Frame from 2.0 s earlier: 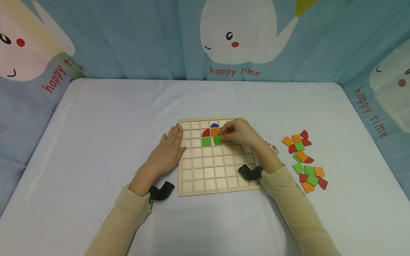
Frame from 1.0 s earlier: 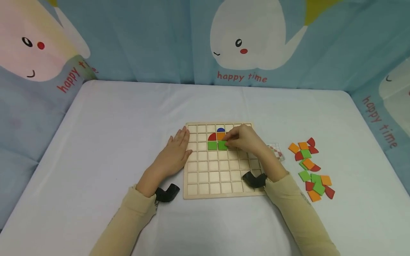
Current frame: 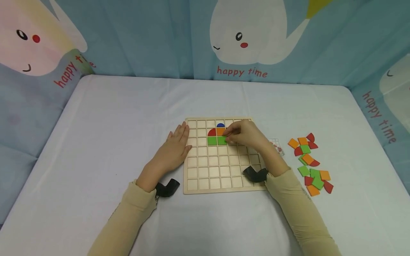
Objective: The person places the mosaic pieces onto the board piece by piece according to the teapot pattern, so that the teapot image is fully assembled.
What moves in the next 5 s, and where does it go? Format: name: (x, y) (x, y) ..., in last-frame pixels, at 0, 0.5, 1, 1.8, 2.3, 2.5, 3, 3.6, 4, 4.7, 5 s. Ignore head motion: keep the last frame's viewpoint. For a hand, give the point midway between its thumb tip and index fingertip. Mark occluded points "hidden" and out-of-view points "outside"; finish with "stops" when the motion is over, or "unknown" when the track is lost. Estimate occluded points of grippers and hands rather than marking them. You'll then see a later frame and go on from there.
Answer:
right hand: (222, 137) (237, 134) (261, 136) (297, 140) (304, 145) (306, 145) (308, 147) (307, 148) (305, 149) stops

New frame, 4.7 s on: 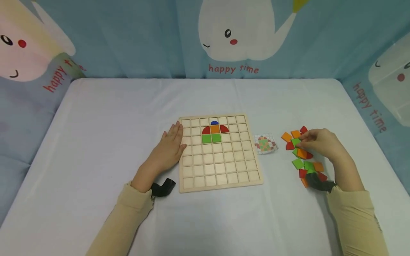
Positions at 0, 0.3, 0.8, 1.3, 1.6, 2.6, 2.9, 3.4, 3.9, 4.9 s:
green square tile: (296, 142) (296, 142) (295, 141) (296, 142) (297, 143) (301, 136) (302, 136) (300, 136) (299, 136) (297, 135)
right hand: (297, 144) (296, 144) (295, 144) (295, 144) (296, 143) (302, 136) (301, 135) (300, 135) stops

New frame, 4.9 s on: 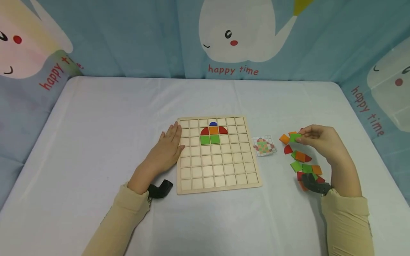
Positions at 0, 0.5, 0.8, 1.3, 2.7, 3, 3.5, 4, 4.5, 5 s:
green square tile: (295, 137) (289, 138) (281, 137) (263, 134) (229, 136) (228, 138) stops
right hand: (297, 137) (289, 138) (281, 137) (263, 133) (228, 134) (227, 135) (225, 135) (224, 134) (226, 133) (234, 131)

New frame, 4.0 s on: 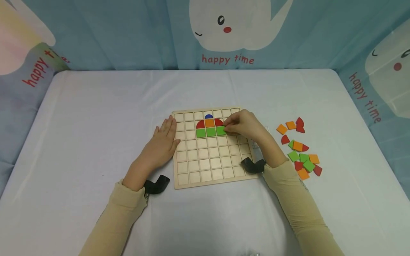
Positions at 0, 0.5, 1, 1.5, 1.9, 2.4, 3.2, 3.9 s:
right hand: (220, 128) (222, 127) (230, 124) (255, 120) (273, 120) (291, 120) (304, 125) (300, 126)

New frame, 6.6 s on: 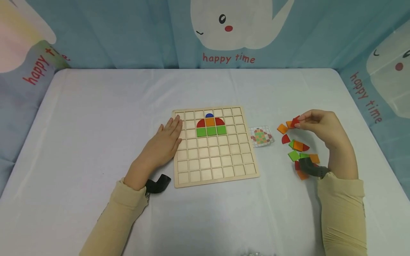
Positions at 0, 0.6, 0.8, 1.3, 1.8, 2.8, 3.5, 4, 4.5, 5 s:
red quarter-circle tile: (295, 123) (276, 119) (271, 119) (246, 122) (233, 126) (231, 130) stops
right hand: (296, 122) (276, 119) (270, 118) (244, 121) (231, 125) (228, 128) (240, 127) (268, 124) (281, 124) (291, 122)

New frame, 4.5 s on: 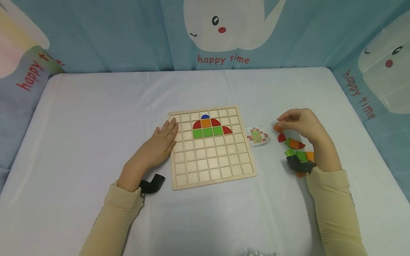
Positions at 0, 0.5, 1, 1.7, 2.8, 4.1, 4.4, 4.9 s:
orange square tile: (286, 124) (286, 124) (286, 123) (287, 124) (288, 121) (276, 118) (272, 119) (259, 121)
right hand: (276, 123) (286, 120) (286, 121) (285, 125) (288, 120) (276, 118) (272, 119) (259, 120)

